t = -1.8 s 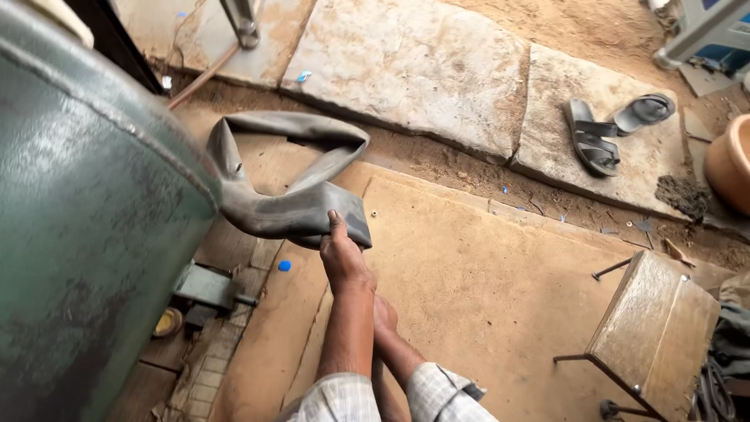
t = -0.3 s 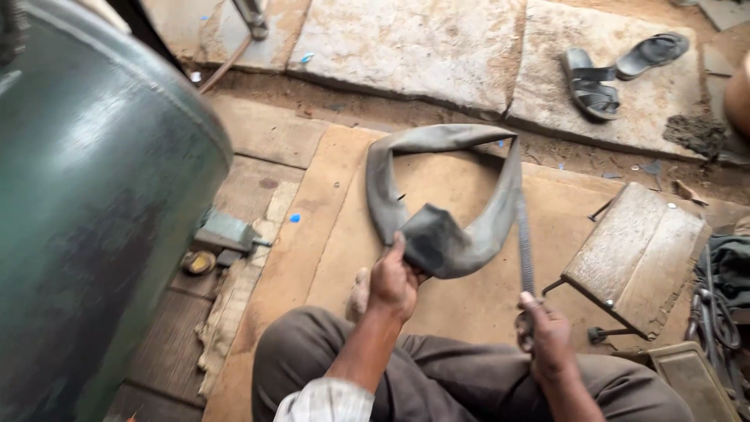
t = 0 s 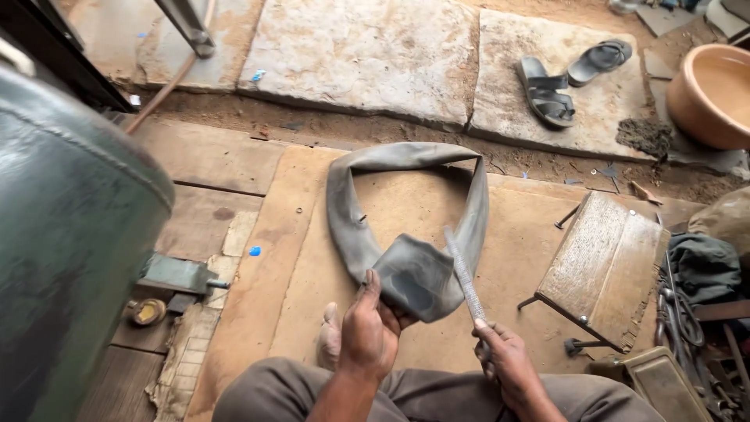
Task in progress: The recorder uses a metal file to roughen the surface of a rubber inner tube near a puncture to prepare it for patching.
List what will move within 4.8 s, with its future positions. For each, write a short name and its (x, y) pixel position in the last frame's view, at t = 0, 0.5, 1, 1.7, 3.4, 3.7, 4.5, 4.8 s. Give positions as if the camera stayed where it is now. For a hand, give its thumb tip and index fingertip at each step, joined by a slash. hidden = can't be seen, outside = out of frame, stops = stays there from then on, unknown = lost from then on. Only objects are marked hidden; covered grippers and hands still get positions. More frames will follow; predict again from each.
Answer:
grey rubber inner tube: (416, 264) (417, 256) (418, 258) (389, 303) outside outside outside outside
long metal file: (466, 281) (470, 282) (482, 269) (484, 273) (507, 288) (482, 279) (432, 325) (435, 330)
left hand: (369, 273)/(402, 265) (368, 266)/(402, 260) (372, 264)/(400, 257) (348, 306)/(372, 308) unknown
right hand: (483, 324)/(478, 336) (483, 322)/(477, 330) (488, 312)/(483, 321) (475, 320)/(482, 332) (492, 334)/(495, 343) (467, 323)/(472, 328) (455, 386)/(451, 391) (461, 395)/(453, 391)

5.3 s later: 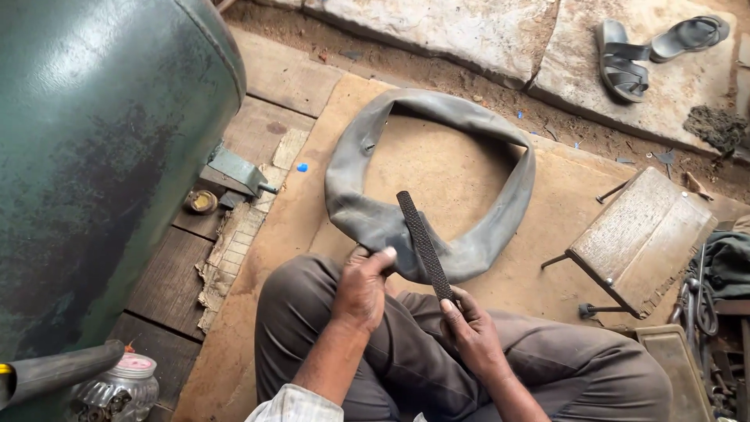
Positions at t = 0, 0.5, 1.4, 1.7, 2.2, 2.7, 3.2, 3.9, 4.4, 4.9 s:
grey rubber inner tube: (396, 229) (372, 216) (363, 232) (372, 227) (370, 222) (364, 226) (371, 233) (374, 221) (375, 225) (382, 227)
long metal file: (425, 250) (438, 296) (400, 199) (429, 290) (427, 286) (425, 264) (418, 224) (428, 288) (420, 252) (413, 203)
left hand: (390, 251)/(394, 240) (397, 263)/(397, 236) (395, 267)/(395, 243) (394, 267)/(387, 243) (391, 264)/(382, 239) (389, 262)/(389, 243) (388, 269)/(389, 242) (390, 263)/(389, 241) stops
right hand: (444, 305)/(439, 290) (468, 362)/(467, 327) (413, 257)/(420, 224) (451, 359)/(452, 321) (450, 349)/(451, 313) (448, 324)/(448, 291) (439, 282)/(439, 251) (458, 349)/(457, 312) (445, 313)/(445, 277) (431, 260)/(434, 230)

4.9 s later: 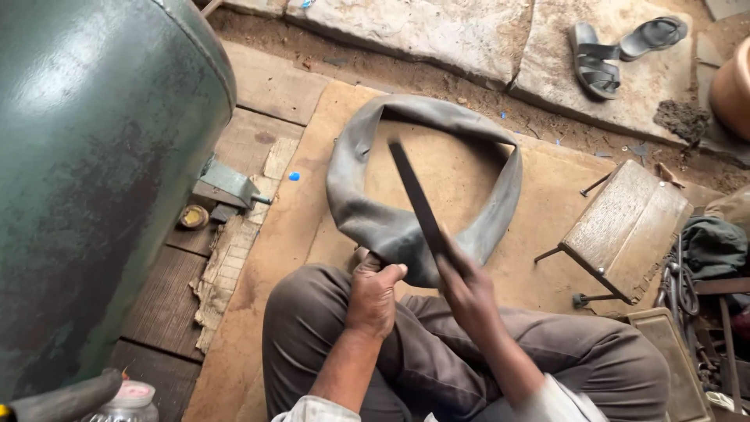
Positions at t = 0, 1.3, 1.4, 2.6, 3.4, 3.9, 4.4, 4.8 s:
long metal file: (418, 204) (437, 289) (436, 294) (414, 255) (392, 203) (396, 198) (436, 241) (422, 243)
left hand: (402, 267)/(401, 245) (401, 265)/(397, 240) (402, 265)/(396, 243) (396, 265)/(398, 244) (394, 271)/(401, 254) (399, 270)/(403, 260) (362, 240)/(379, 230) (387, 252)/(391, 239)
right hand: (439, 261)/(440, 230) (471, 351)/(469, 313) (461, 348)/(460, 310) (437, 314)/(440, 275) (417, 258)/(417, 224) (421, 256)/(423, 228) (456, 299)/(461, 277) (446, 299)/(433, 289)

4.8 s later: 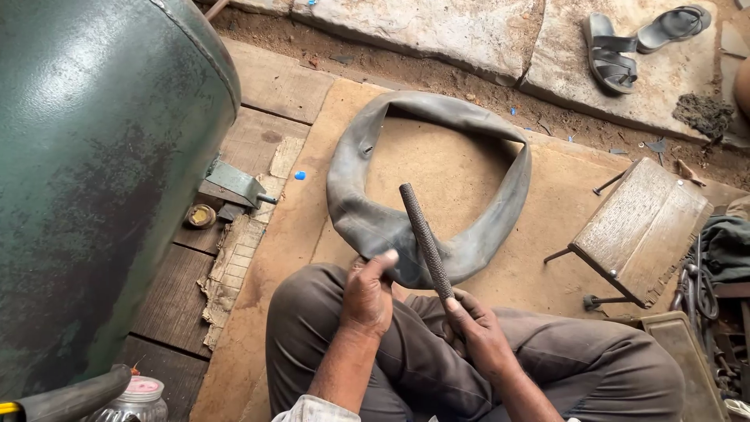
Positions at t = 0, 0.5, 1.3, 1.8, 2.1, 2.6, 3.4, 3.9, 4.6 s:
grey rubber inner tube: (398, 232) (389, 228) (389, 222) (391, 221) (387, 218) (396, 227) (399, 218) (409, 225) (407, 220)
long metal file: (427, 244) (416, 262) (393, 177) (407, 226) (416, 231) (398, 186) (435, 271) (441, 227) (452, 282)
left hand: (390, 254)/(394, 241) (399, 264)/(401, 249) (401, 256)/(406, 235) (400, 255)/(404, 235) (394, 252)/(399, 238) (398, 257)/(396, 271) (400, 255)/(403, 238) (412, 264)/(411, 235) (411, 262)/(409, 235)
right hand: (451, 301)/(438, 290) (451, 329)/(444, 298) (421, 244)/(419, 217) (438, 280)/(434, 254) (453, 292)/(448, 266) (434, 251)/(424, 234) (465, 306)/(457, 279) (480, 289)/(473, 262) (489, 344)/(482, 315)

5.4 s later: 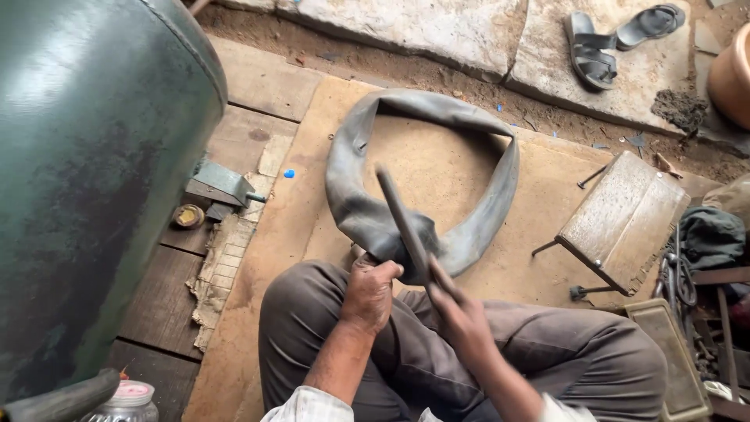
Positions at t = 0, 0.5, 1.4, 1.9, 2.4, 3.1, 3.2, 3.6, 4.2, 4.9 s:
long metal file: (405, 229) (427, 277) (395, 184) (397, 188) (404, 231) (403, 177) (410, 181) (408, 233) (412, 237) (399, 182)
right hand: (434, 292)/(430, 264) (465, 339)/(459, 312) (425, 252)/(420, 227) (426, 255)/(422, 227) (435, 296)/(428, 268) (430, 251)/(425, 225) (437, 249)/(432, 226) (435, 300)/(431, 269) (440, 303)/(435, 272) (422, 251)/(421, 225)

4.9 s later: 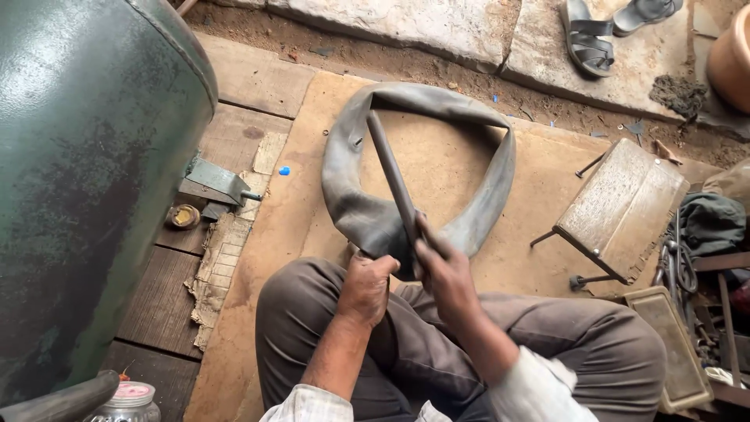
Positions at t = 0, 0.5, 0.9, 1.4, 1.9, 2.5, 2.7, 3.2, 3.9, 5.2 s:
long metal file: (394, 176) (406, 222) (441, 270) (423, 228) (389, 174) (392, 169) (433, 281) (415, 232) (466, 182) (421, 255)
left hand: (398, 265)/(405, 238) (398, 261)/(402, 235) (394, 256)/(396, 235) (387, 258)/(385, 232) (385, 256)/(387, 255) (386, 259)/(389, 241) (390, 260)/(388, 240) (385, 261)/(383, 235) (380, 246)/(382, 231) (396, 270)/(396, 237)
right hand: (418, 245)/(417, 218) (436, 285)/(432, 256) (481, 332)/(473, 304) (463, 288)/(455, 262) (422, 242)/(417, 217) (422, 242)/(417, 217) (466, 328)/(456, 300) (456, 293)/(449, 264) (467, 242)/(466, 244) (450, 306)/(445, 279)

